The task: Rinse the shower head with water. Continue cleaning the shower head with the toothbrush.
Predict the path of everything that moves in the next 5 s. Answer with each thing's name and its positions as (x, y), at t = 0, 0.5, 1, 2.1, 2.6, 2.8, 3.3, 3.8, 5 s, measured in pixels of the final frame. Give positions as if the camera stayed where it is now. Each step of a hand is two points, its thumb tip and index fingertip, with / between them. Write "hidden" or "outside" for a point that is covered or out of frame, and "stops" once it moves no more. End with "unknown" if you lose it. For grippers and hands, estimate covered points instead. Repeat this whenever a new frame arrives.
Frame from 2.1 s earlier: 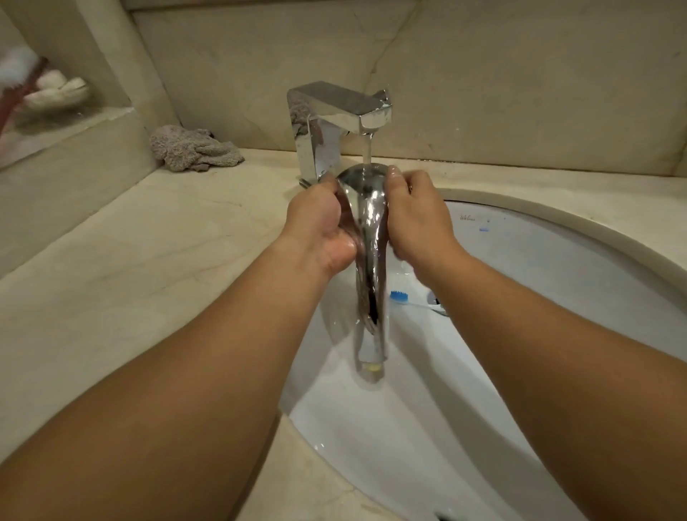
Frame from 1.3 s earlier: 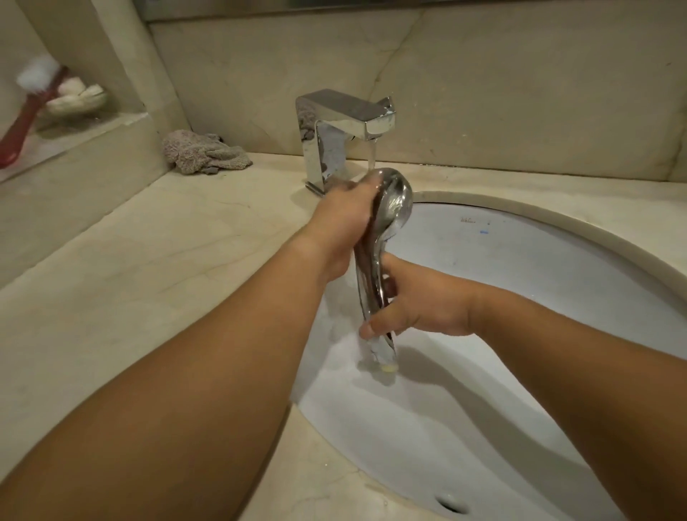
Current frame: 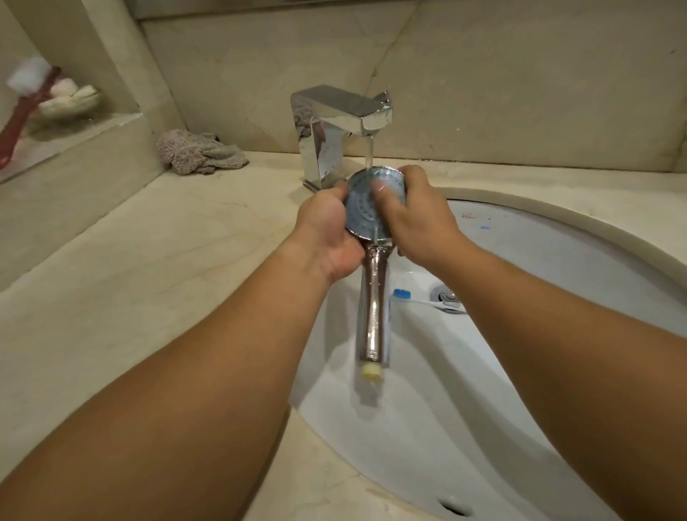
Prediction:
chrome shower head with blue face: (377, 245) (364, 245) (360, 249) (353, 251) (354, 248) (354, 248) (359, 242) stops
white toothbrush with blue bristles: (425, 301) (425, 301) (408, 297) (477, 224) (381, 188) (379, 191) (382, 191) (378, 206) (371, 206)
left hand: (345, 187)/(381, 188) (381, 241)/(387, 230) (377, 240)/(373, 229) (376, 243)/(370, 227) (373, 239)/(370, 226) (378, 233)/(370, 227) (373, 231)/(376, 223) (372, 240)/(369, 219) (376, 237)/(372, 218)
right hand: (373, 182)/(390, 180) (413, 175)/(387, 190) (417, 294)/(427, 299) (364, 165)/(375, 190) (404, 205)/(392, 187) (395, 192)/(388, 184) (399, 197)/(397, 202) (399, 211)/(399, 216) (389, 209)/(395, 213)

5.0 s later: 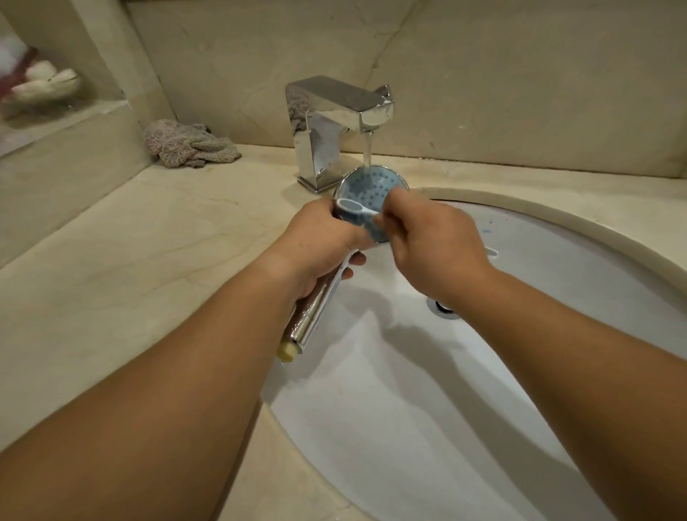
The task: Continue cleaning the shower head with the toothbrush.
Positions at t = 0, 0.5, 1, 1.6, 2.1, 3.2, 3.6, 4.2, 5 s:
chrome shower head with blue face: (352, 246) (351, 247) (347, 237) (347, 234) stops
white toothbrush with blue bristles: (368, 211) (368, 201) (382, 191) (385, 209) (382, 215) (366, 201) (383, 187) (400, 163) (383, 196)
left hand: (373, 240)/(369, 219) (374, 238)/(375, 217) (364, 229)/(365, 211) (356, 228)/(362, 224) (358, 227)/(360, 205) (376, 226)/(367, 202) (373, 226)/(369, 201) (373, 228)/(368, 202) (364, 227)/(371, 206)
right hand: (387, 211)/(394, 216) (389, 206)/(397, 216) (401, 198)/(410, 210) (402, 214)/(411, 225) (401, 213)/(409, 227) (393, 209)/(393, 213) (401, 198)/(404, 205) (411, 190)/(415, 198) (400, 202)/(407, 213)

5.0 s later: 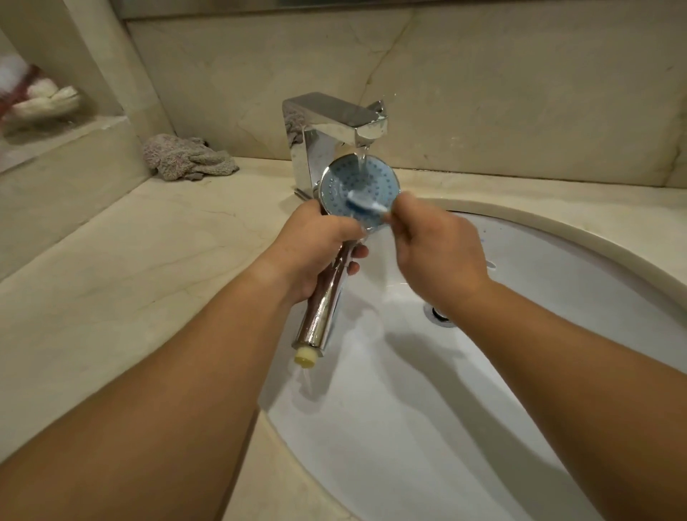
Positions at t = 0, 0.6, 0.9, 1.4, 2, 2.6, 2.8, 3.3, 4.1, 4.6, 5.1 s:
white toothbrush with blue bristles: (379, 207) (381, 224) (383, 213) (387, 190) (369, 207) (365, 215) (362, 223) (373, 203) (382, 203) (374, 204) (404, 174)
left hand: (361, 238)/(367, 217) (357, 200)/(366, 219) (346, 192)/(359, 206) (352, 190)/(353, 201) (326, 178)/(356, 197) (327, 176)/(351, 193) (324, 176)/(352, 196) (319, 180)/(358, 198) (319, 179)/(343, 199) (329, 180)/(348, 196) (338, 184)/(367, 199)
right hand: (395, 213)/(403, 224) (391, 224)/(404, 239) (389, 215)/(394, 234) (387, 186)/(400, 203) (372, 203)/(388, 221) (371, 199)/(386, 217) (366, 206)/(381, 222) (378, 201)/(393, 221) (380, 199)/(396, 219) (378, 192)/(392, 212) (413, 179)/(414, 187)

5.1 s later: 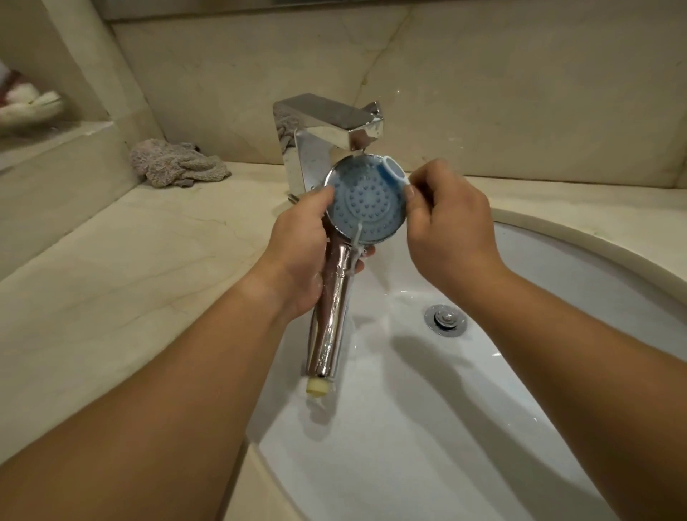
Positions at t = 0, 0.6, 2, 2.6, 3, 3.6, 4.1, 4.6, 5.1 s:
white toothbrush with blue bristles: (401, 178) (390, 185) (384, 197) (368, 211) (387, 202) (380, 210) (389, 195) (403, 180) (393, 174)
left hand: (333, 190)/(363, 205) (333, 189)/(369, 214) (319, 186)/(361, 209) (312, 185)/(354, 208) (304, 187)/(348, 210) (300, 186)/(347, 206) (301, 186)/(347, 209) (313, 185)/(351, 210) (329, 187)/(358, 213)
right hand: (411, 184)/(413, 192) (393, 187)/(401, 200) (392, 204)/(400, 215) (382, 212)/(391, 226) (392, 206)/(401, 221) (393, 215)/(405, 229) (402, 205)/(411, 222) (412, 189)/(418, 207) (397, 177)/(403, 193)

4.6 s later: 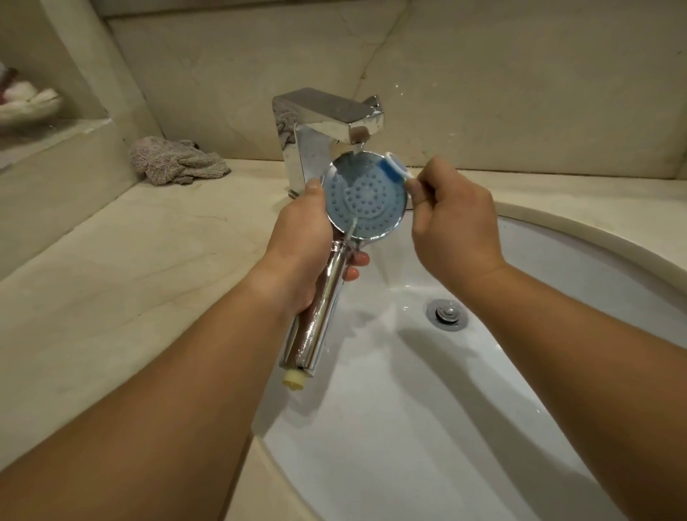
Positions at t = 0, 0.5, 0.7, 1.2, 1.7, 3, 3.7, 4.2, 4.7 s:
white toothbrush with blue bristles: (404, 173) (393, 167) (383, 170) (384, 170) (376, 193) (367, 207) (387, 188) (379, 208) (410, 184)
left hand: (313, 180)/(351, 205) (330, 181)/(358, 208) (326, 183)/(355, 206) (333, 192)/(361, 213) (329, 188)/(359, 207) (328, 190)/(361, 209) stops
right hand: (412, 183)/(419, 200) (398, 170)/(403, 186) (393, 178)/(394, 190) (392, 181)/(395, 192) (392, 206)/(395, 212) (386, 211)/(389, 217) (396, 196)/(402, 207) (388, 210)/(400, 224) (421, 190)/(429, 206)

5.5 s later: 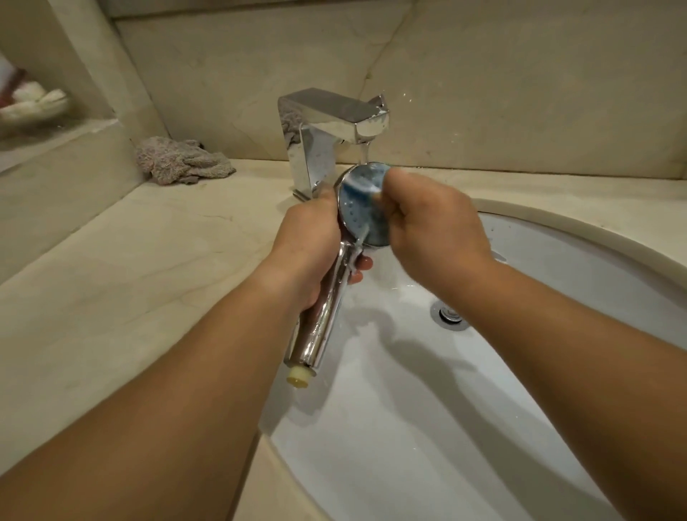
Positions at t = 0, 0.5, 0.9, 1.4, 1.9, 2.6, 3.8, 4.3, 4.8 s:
chrome shower head with blue face: (347, 248) (345, 244) (344, 243) (341, 241) (346, 246) (344, 239) (365, 243) (396, 258) (394, 222)
white toothbrush with blue bristles: (375, 189) (382, 191) (386, 198) (399, 202) (362, 206) (393, 193) (439, 215) (466, 205) (513, 210)
left hand: (332, 184)/(364, 215) (328, 187)/(363, 211) (328, 191)/(363, 212) (324, 195)/(356, 209) (328, 190)/(361, 216) (319, 190)/(357, 210) (354, 185)/(378, 199) (381, 209)/(396, 221) (385, 288)/(375, 259)
right hand: (392, 201)/(393, 209) (396, 202)/(403, 211) (397, 206)/(405, 217) (409, 209)/(419, 224) (378, 223)/(379, 226) (405, 205)/(411, 218) (398, 194)/(415, 196) (405, 186)/(418, 196) (452, 202)/(461, 178)

